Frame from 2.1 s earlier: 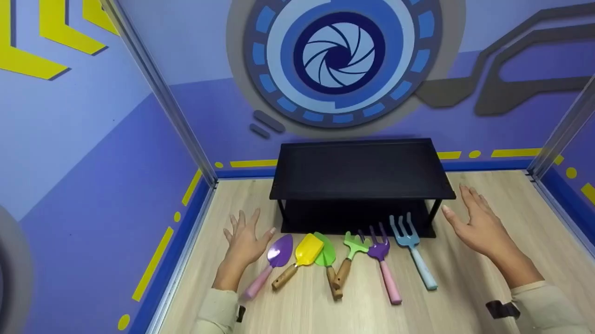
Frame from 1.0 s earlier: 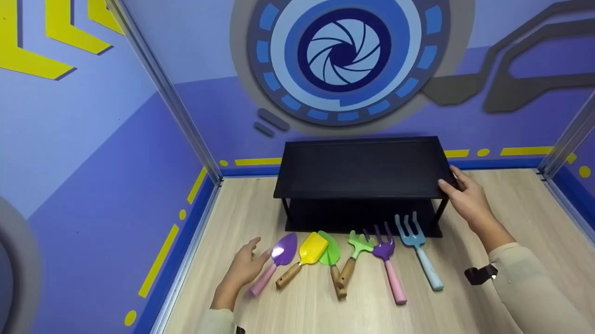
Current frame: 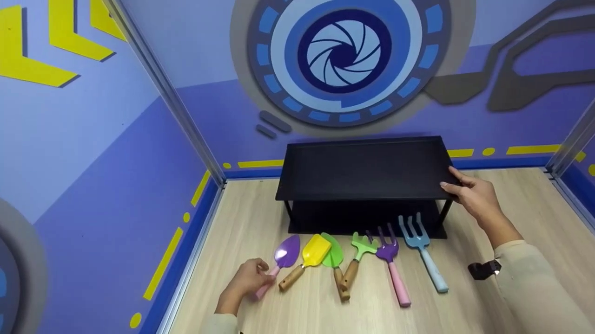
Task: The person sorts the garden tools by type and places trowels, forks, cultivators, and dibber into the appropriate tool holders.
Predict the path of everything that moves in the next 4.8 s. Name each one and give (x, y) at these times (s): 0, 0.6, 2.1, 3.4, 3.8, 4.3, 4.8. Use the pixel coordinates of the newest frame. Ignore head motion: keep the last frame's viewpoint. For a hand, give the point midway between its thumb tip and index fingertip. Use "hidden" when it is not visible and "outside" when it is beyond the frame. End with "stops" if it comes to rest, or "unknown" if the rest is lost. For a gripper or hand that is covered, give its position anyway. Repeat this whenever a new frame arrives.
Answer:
purple trowel with pink handle: (279, 265) (279, 265) (286, 252) (292, 225) (294, 214) (296, 195) (299, 181)
left hand: (275, 276) (279, 279) (288, 269) (303, 244) (303, 231) (306, 213) (308, 196)

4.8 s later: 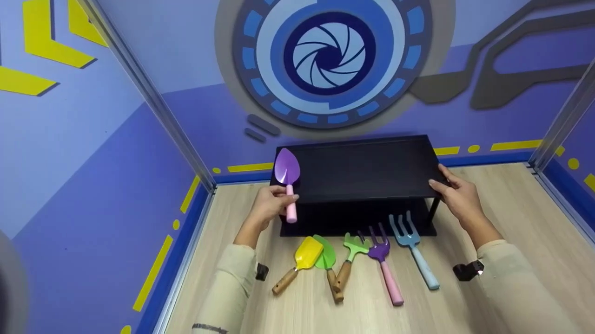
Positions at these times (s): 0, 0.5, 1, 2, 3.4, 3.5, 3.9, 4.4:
purple trowel with pink handle: (289, 184) (291, 177) (300, 175) (312, 171) (311, 164) stops
left hand: (299, 198) (300, 191) (306, 189) (317, 181) (314, 174) (314, 174) (313, 174) (303, 173)

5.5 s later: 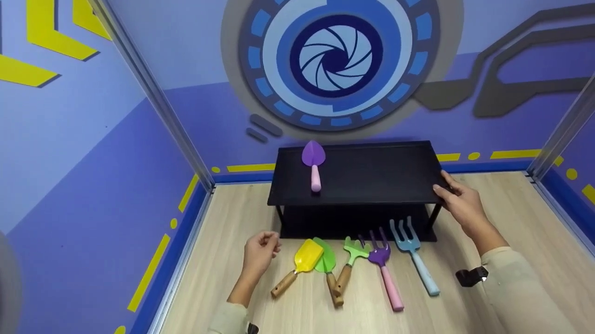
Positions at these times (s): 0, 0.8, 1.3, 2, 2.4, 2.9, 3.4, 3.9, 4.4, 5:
yellow scoop with wooden handle: (298, 268) (298, 269) (299, 271) (300, 271) (298, 267) (301, 264) (306, 261) (311, 260) (310, 256) (320, 259)
left hand: (282, 239) (296, 277) (297, 285) (299, 285) (298, 281) (302, 278) (308, 274) (315, 275) (317, 271) (325, 273)

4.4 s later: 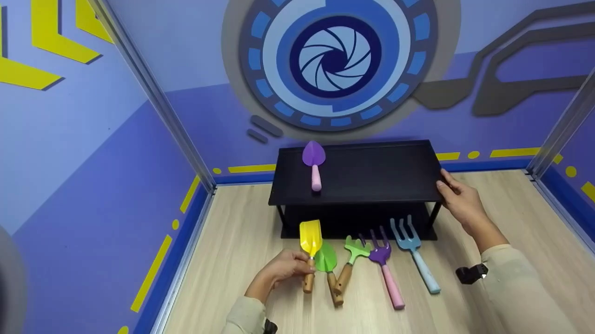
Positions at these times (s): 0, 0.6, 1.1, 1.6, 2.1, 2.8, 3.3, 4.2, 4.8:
yellow scoop with wooden handle: (311, 255) (321, 257) (336, 249) (345, 227) (345, 205) (348, 186) (354, 178) (356, 174) (355, 170)
left hand: (318, 270) (326, 272) (337, 267) (350, 243) (352, 219) (357, 199) (363, 189) (363, 185) (363, 179)

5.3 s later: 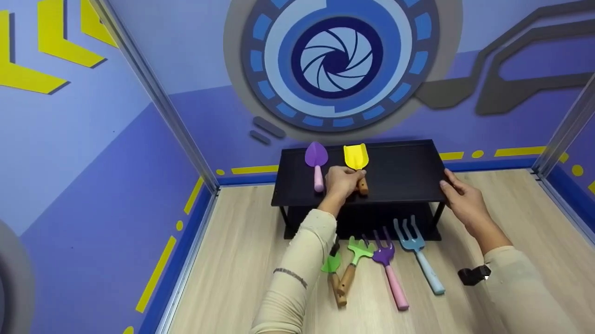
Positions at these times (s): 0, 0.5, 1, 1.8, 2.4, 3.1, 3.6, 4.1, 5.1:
left hand: (366, 178) (366, 176) (365, 176) (362, 175) (367, 223) (338, 263) (331, 274) stops

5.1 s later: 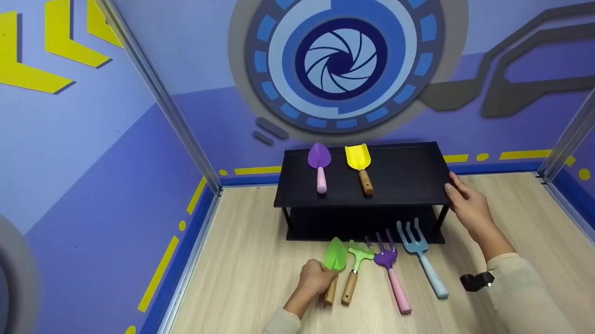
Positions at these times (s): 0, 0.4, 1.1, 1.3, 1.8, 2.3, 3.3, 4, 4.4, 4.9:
green trowel with wooden handle: (334, 271) (334, 271) (335, 268) (336, 268) (343, 265) (354, 259) (385, 247) (392, 230) (395, 225) (401, 214)
left hand: (335, 278) (338, 279) (341, 276) (341, 275) (348, 274) (358, 267) (389, 257) (395, 239) (398, 234) (406, 223)

